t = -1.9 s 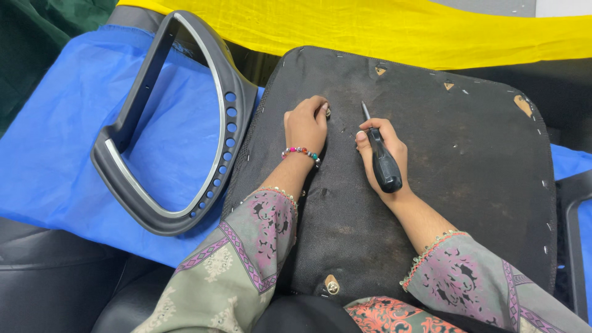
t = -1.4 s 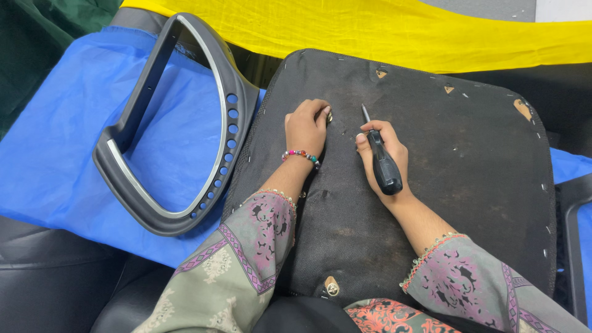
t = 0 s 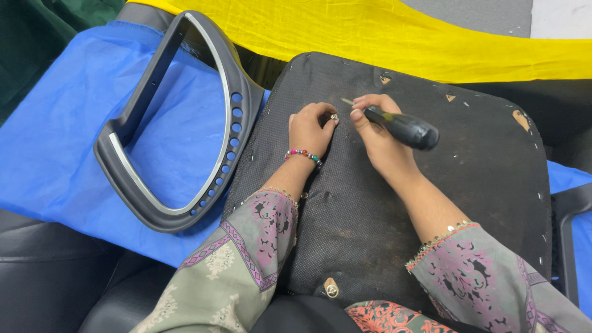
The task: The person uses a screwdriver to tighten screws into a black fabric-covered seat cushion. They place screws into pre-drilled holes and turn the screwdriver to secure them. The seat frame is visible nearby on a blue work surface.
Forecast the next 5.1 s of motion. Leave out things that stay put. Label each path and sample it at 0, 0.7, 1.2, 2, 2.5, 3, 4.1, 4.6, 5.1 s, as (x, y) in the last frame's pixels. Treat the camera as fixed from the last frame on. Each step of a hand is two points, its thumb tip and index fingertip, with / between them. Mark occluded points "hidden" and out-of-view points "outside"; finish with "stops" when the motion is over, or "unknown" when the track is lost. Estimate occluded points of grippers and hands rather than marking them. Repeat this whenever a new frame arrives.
black-handled screwdriver: (388, 120) (371, 80) (359, 68) (360, 68) (348, 64) (343, 64) (349, 66) (354, 70) (339, 76)
right hand: (352, 109)/(355, 106) (343, 99)/(356, 91) (337, 87)/(345, 79) (338, 75)/(346, 70) (328, 81)/(336, 71) (332, 80)/(332, 77) (330, 82)/(338, 74) (336, 78)/(337, 59) (324, 96)/(339, 71)

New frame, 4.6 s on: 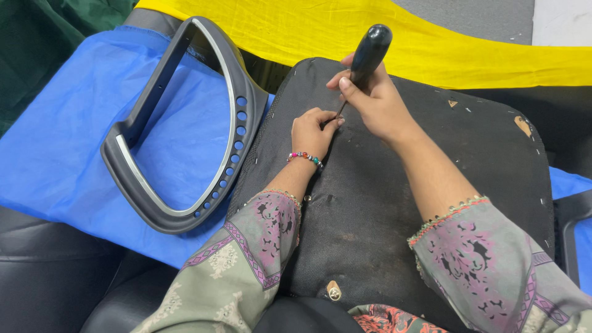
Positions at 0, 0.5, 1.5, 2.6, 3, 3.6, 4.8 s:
black-handled screwdriver: (359, 75) (344, 81) (358, 76) (344, 74) (354, 81) (344, 77) (375, 146)
right hand: (341, 82)/(342, 64) (329, 100)/(344, 77) (339, 93)/(346, 79) (341, 89)/(334, 78) (334, 94)/(342, 83) (333, 95)/(342, 80) (353, 138)/(360, 124)

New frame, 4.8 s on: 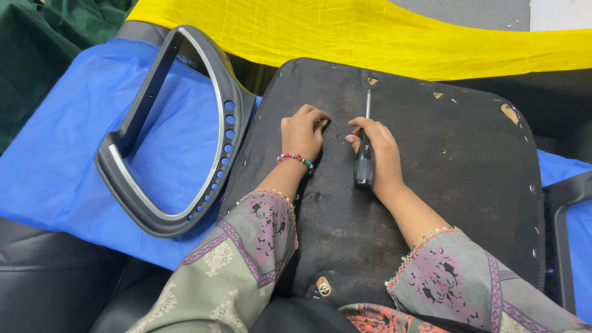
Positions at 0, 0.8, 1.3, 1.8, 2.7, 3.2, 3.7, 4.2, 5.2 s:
black-handled screwdriver: (366, 144) (354, 148) (352, 147) (350, 146) stops
left hand: (324, 120)/(329, 121) (322, 122)/(322, 120) (327, 122)/(316, 122) (323, 122)/(313, 111) (319, 125)/(325, 122) (321, 126)/(323, 125) (318, 126)/(316, 123) (321, 126)/(316, 125) (314, 126)/(321, 127)
right hand: (343, 137)/(350, 122) (339, 143)/(344, 133) (339, 142)/(345, 130) (337, 141)/(343, 130) (335, 143)/(341, 134) stops

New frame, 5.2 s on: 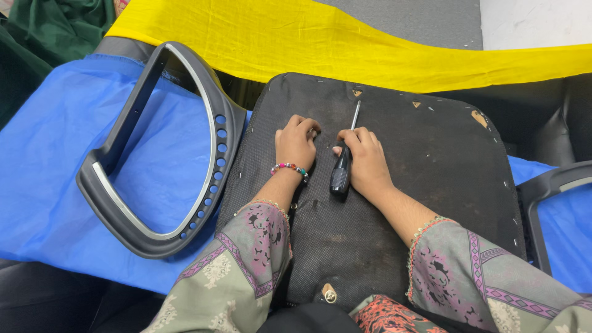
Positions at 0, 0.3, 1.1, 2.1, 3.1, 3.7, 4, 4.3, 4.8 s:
left hand: (312, 132)/(318, 132) (313, 132)/(319, 131) (315, 132)/(318, 130) (316, 133)/(318, 125) (320, 128)/(311, 121) (320, 129)/(310, 123) (316, 133)/(316, 130) (320, 128)/(310, 119) (316, 130)/(311, 122)

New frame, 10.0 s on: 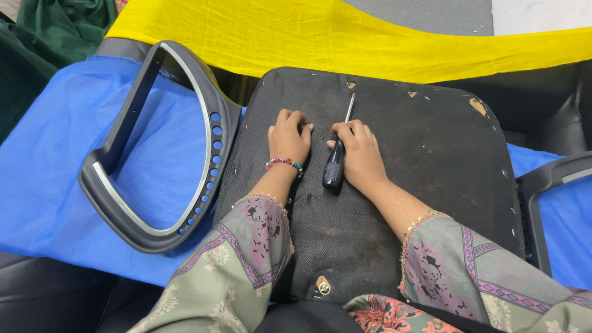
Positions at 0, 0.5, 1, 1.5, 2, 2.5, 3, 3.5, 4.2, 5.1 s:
black-handled screwdriver: (339, 144) (339, 144) (339, 144) (339, 144) (347, 141) (358, 122) (338, 118) (327, 104) (311, 124) (335, 113)
right hand: (328, 141)/(333, 133) (327, 141)/(333, 133) (327, 140)/(333, 133) (328, 141)/(332, 133) (333, 137)/(347, 120) (335, 118)/(341, 104) (314, 119)/(321, 126) (304, 108)/(312, 112) (281, 117)/(292, 119) (312, 109)/(318, 118)

